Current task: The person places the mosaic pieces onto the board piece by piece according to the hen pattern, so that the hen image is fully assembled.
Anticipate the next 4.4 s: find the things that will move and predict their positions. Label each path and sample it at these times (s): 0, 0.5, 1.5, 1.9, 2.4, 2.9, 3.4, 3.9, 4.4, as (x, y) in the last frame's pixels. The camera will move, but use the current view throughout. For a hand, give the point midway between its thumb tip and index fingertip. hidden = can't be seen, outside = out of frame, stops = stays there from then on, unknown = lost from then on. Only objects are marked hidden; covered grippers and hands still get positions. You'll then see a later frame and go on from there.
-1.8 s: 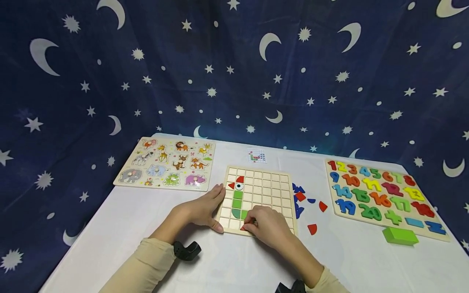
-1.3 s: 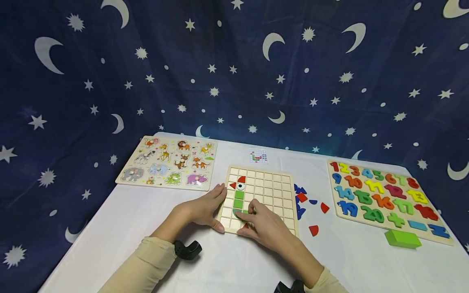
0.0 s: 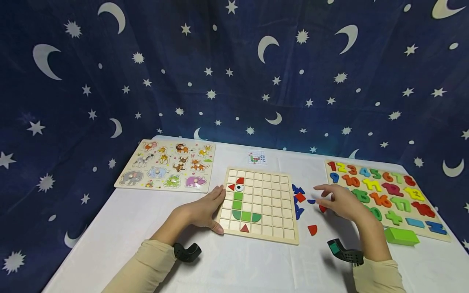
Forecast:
red quarter-circle mosaic piece: (322, 208) (322, 208) (320, 202) (310, 193) (276, 195) (250, 202) (247, 206) stops
right hand: (316, 198) (321, 209) (321, 208) (310, 197) (276, 197) (251, 203) stops

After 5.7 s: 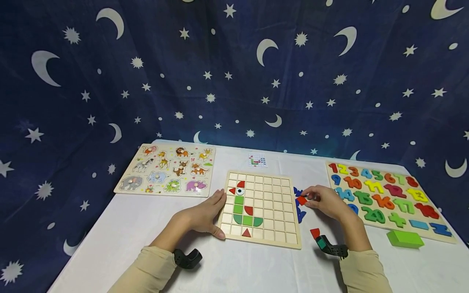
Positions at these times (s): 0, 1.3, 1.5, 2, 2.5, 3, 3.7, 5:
red square mosaic piece: (302, 200) (302, 198) (285, 202) (260, 211) stops
red quarter-circle mosaic piece: (315, 233) (315, 233) (315, 233) (315, 233) (315, 233) (315, 233) (315, 233) (299, 211)
right hand: (306, 201) (304, 202) (288, 205) (263, 215) (262, 214) (261, 214) (304, 227) (299, 215)

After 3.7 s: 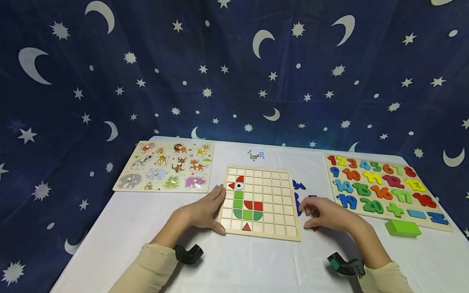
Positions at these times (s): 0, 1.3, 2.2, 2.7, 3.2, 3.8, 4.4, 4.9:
red quarter-circle mosaic piece: (314, 228) (298, 205) (267, 206) stops
right hand: (303, 221) (298, 209) (267, 207) (268, 209) (267, 208) (286, 195) (303, 207) (305, 210)

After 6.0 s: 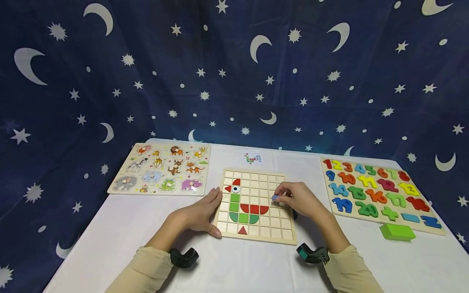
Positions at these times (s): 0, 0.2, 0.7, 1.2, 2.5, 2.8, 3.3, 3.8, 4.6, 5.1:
blue semicircle mosaic piece: (276, 198) (268, 196) (266, 201) stops
blue semicircle mosaic piece: (308, 200) (308, 200) (308, 200) (308, 200) (308, 200) (307, 199) (306, 198) (277, 193) (273, 195) (273, 195)
right hand: (277, 200) (270, 200) (267, 200) (267, 201) (305, 196) (309, 202) (307, 201) (279, 194) (274, 195) (279, 191)

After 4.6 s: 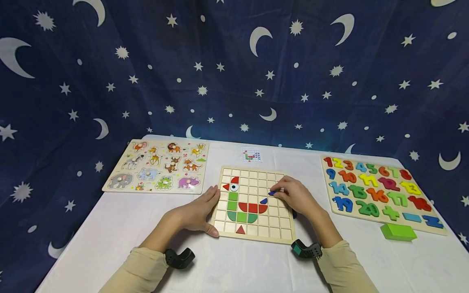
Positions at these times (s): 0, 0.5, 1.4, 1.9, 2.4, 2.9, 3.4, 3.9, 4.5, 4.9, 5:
blue semicircle mosaic piece: hidden hidden (297, 187) (296, 186) (281, 192) stops
right hand: (273, 194) (279, 190) (299, 189) (298, 188) (283, 193) (282, 195) (286, 192) (296, 188) stops

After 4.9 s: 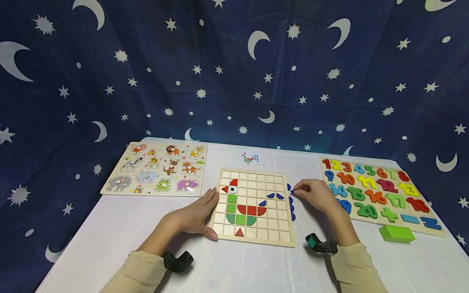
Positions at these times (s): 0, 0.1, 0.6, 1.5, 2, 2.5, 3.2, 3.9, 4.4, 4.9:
blue semicircle mosaic piece: (292, 191) (291, 190) (273, 199) (270, 204) stops
blue semicircle mosaic piece: (289, 186) (289, 186) (289, 186) (289, 186) (289, 186) (289, 186) (289, 186) (292, 188) (293, 190) (283, 197)
right hand: (296, 193) (294, 192) (277, 200) (273, 205) (272, 206) (273, 206) (291, 188) (293, 190) (294, 193) (287, 199)

